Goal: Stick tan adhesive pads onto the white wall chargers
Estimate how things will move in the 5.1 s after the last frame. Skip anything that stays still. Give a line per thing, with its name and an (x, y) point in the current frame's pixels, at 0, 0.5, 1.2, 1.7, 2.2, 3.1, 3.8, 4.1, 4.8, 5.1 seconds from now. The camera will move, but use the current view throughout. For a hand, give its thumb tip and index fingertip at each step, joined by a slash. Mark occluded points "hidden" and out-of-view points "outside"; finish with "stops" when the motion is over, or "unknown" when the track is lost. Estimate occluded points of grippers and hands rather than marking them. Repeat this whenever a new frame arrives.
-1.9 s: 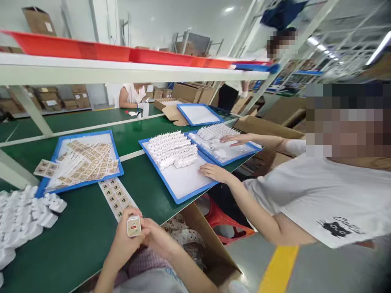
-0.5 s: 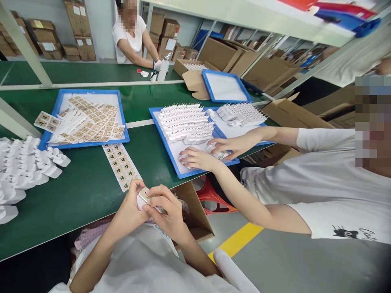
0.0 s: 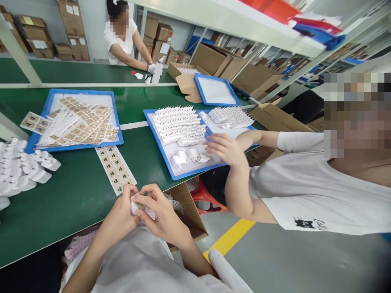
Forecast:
white wall charger: (136, 207) (136, 205) (143, 200) (145, 203) (147, 206) (161, 179) (179, 157) (176, 165) stops
tan adhesive pad: (138, 200) (138, 202) (143, 199) (144, 201) (149, 204) hidden hidden hidden hidden hidden
sheet of tan adhesive pads: (115, 168) (115, 168) (115, 168) (115, 168) (115, 168) (115, 168) (115, 168) (115, 168) (121, 187) (123, 189)
left hand: (138, 211)/(135, 196) (139, 208)/(133, 193) (151, 208)/(140, 193) (155, 212)/(141, 195) (155, 215)/(144, 197) (162, 186)/(166, 173) (181, 151)/(175, 144) (154, 176)/(159, 170) (104, 168)/(104, 158) (105, 168)/(105, 161)
right hand: (139, 208)/(131, 200) (137, 209)/(133, 193) (143, 207)/(138, 209) (147, 209)/(149, 208) (153, 210)/(148, 215) (171, 208)/(174, 202) (179, 204)/(171, 202) (170, 203)/(162, 203) (130, 210)/(127, 203) (113, 163)/(108, 159)

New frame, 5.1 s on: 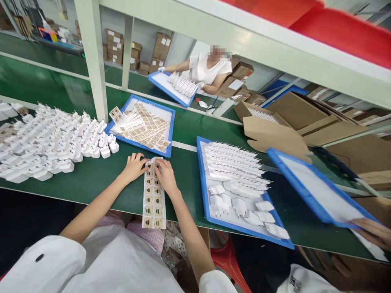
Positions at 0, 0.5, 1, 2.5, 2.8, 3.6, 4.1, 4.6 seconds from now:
tan adhesive pad: hidden hidden hidden (154, 165) (154, 165) (154, 189) (168, 182) (180, 223)
white wall charger: hidden hidden hidden hidden hidden (110, 142) (124, 151) (165, 215)
left hand: (147, 167)/(149, 161) (147, 167)/(149, 163) (150, 173)/(153, 166) (150, 174)/(152, 163) (150, 174)/(151, 163) (118, 154)/(125, 152) (129, 156)/(126, 154) (170, 226)/(174, 208)
right hand: (156, 167)/(152, 162) (154, 166)/(152, 168) (158, 167)/(155, 167) (154, 167)/(151, 168) (154, 167)/(151, 168) (154, 186)/(153, 193) (170, 185)/(168, 193) (185, 224)/(181, 240)

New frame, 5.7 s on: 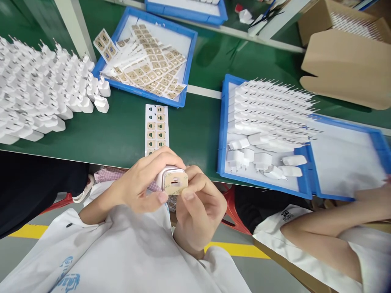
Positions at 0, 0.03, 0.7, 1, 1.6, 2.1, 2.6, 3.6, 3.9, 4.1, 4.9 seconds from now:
tan adhesive pad: (175, 181) (175, 181) (213, 183) (221, 187) (182, 182) (173, 179) (171, 178) (164, 166) (164, 163) (163, 162) (166, 167)
white wall charger: (170, 179) (170, 179) (172, 176) (171, 176) (166, 176) (165, 174) (164, 174) (163, 164) (163, 158) (163, 162) (165, 167)
left hand: (179, 210)/(186, 175) (179, 208)/(186, 175) (168, 178)/(184, 168) (172, 185)/(185, 177) (173, 199)/(183, 167) (170, 196)/(179, 173) (169, 192)/(176, 173) (152, 155)/(170, 163) (150, 165)/(166, 161) (154, 170)/(166, 162) (164, 152)/(170, 168)
right hand: (182, 185)/(182, 202) (182, 185)/(183, 202) (209, 186)/(199, 196) (215, 189)/(208, 201) (188, 184)/(187, 201) (178, 183)/(178, 198) (175, 181)/(175, 196) (162, 164)/(170, 178) (155, 152)/(176, 169) (169, 145)/(172, 169) (165, 175)/(175, 178)

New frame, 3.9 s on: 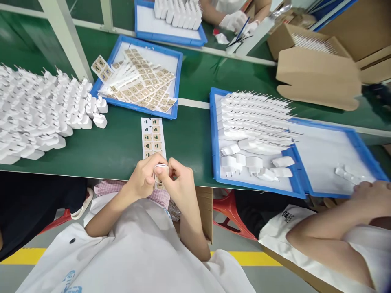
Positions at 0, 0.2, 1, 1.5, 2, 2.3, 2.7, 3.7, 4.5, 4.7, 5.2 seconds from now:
sheet of tan adhesive pads: (153, 146) (153, 146) (153, 146) (153, 146) (153, 146) (153, 146) (153, 146) (153, 146) (153, 146) (153, 146) (153, 157)
tan adhesive pad: (162, 176) (162, 174) (164, 179) (164, 178) (165, 177) (165, 177) (172, 184) hidden hidden hidden hidden
white wall charger: (161, 170) (161, 174) (163, 179) (164, 178) (164, 178) (164, 178) (169, 186) (209, 189) (265, 170) hidden hidden
left hand: (150, 179)/(164, 172) (153, 184)/(164, 173) (161, 166)/(168, 179) (163, 165)/(168, 179) (161, 156)/(169, 179) (161, 157)/(170, 181) (165, 168)/(171, 188) unknown
right hand: (153, 165)/(174, 180) (166, 158)/(170, 180) (164, 187)/(174, 189) (166, 188)/(175, 189) (165, 187)/(164, 190) (171, 186)/(166, 191) (179, 175)/(178, 184) (212, 190)/(211, 180) (256, 165)/(256, 160) (188, 162)/(181, 155) (154, 137)/(147, 132)

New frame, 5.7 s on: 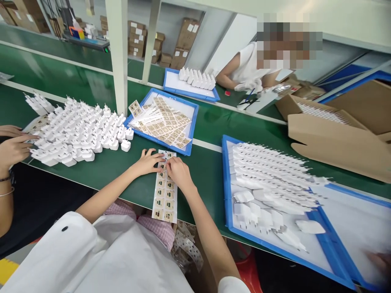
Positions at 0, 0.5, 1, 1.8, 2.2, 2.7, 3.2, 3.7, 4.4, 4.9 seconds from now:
sheet of tan adhesive pads: (166, 186) (169, 177) stops
tan adhesive pad: (167, 161) (167, 174) (171, 182) (208, 207) (243, 214) (189, 223) (182, 225) (180, 224) (174, 209) (176, 210)
white wall charger: (125, 146) (125, 146) (139, 154) (171, 202) (189, 214) (179, 217) (179, 221) (177, 220) (174, 207) (176, 208)
left hand: (163, 170)/(166, 162) (152, 163)/(159, 155) (143, 157)/(144, 153) (176, 224)/(179, 191) (194, 233)/(199, 201) (186, 250)/(192, 211) (187, 254)/(192, 215) (183, 248)/(190, 214) (177, 207)/(182, 207) (166, 211)/(179, 204)
right hand: (167, 163)/(166, 167) (172, 171)/(172, 177) (175, 179)/(176, 185) (208, 212)/(204, 225) (227, 212)/(214, 224) (195, 232)/(193, 245) (188, 234)/(188, 248) (185, 231)/(187, 247) (176, 212)/(183, 231) (177, 201)/(186, 222)

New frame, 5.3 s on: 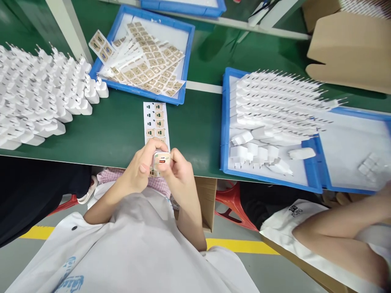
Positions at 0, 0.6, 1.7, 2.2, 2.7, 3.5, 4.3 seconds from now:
sheet of tan adhesive pads: (156, 131) (156, 131) (156, 131) (156, 131) (156, 131) (156, 131) (157, 141)
tan adhesive pad: (162, 161) (165, 163) (174, 172) (223, 167) hidden hidden hidden
white wall charger: (161, 161) (171, 164) (181, 174) (193, 181) (215, 177) (338, 176) (345, 177)
left hand: (142, 169)/(164, 156) (167, 156)/(167, 160) (170, 154)/(175, 173) (162, 165)/(175, 177) (184, 155)/(195, 160) (192, 161)/(197, 163) (153, 140)/(155, 126)
right hand: (160, 155)/(172, 170) (162, 168)/(174, 176) (176, 181)/(171, 183) (225, 175)/(215, 176) unknown

